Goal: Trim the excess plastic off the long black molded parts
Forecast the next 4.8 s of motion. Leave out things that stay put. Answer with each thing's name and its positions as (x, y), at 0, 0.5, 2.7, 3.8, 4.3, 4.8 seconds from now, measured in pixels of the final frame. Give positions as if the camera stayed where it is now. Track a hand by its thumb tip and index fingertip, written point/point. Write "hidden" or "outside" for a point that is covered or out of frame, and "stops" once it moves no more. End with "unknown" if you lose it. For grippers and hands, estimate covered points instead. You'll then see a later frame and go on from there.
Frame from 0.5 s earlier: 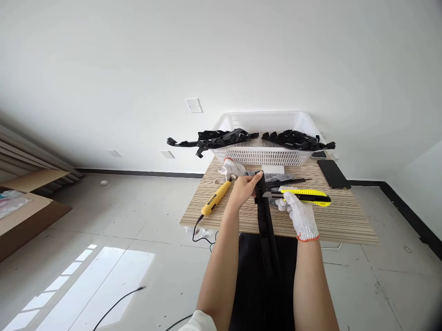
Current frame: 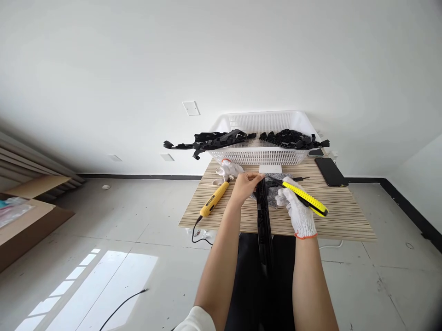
long black molded plastic part: (264, 228) (268, 235) (261, 183) (257, 170) stops
yellow and black utility knife: (300, 195) (294, 202) hidden (310, 222) (313, 221) (305, 222)
left hand: (265, 173)/(264, 178) (238, 165)/(241, 172) (264, 237)/(259, 210) (253, 206)/(260, 210) (263, 213)/(261, 202) (247, 205)/(262, 202)

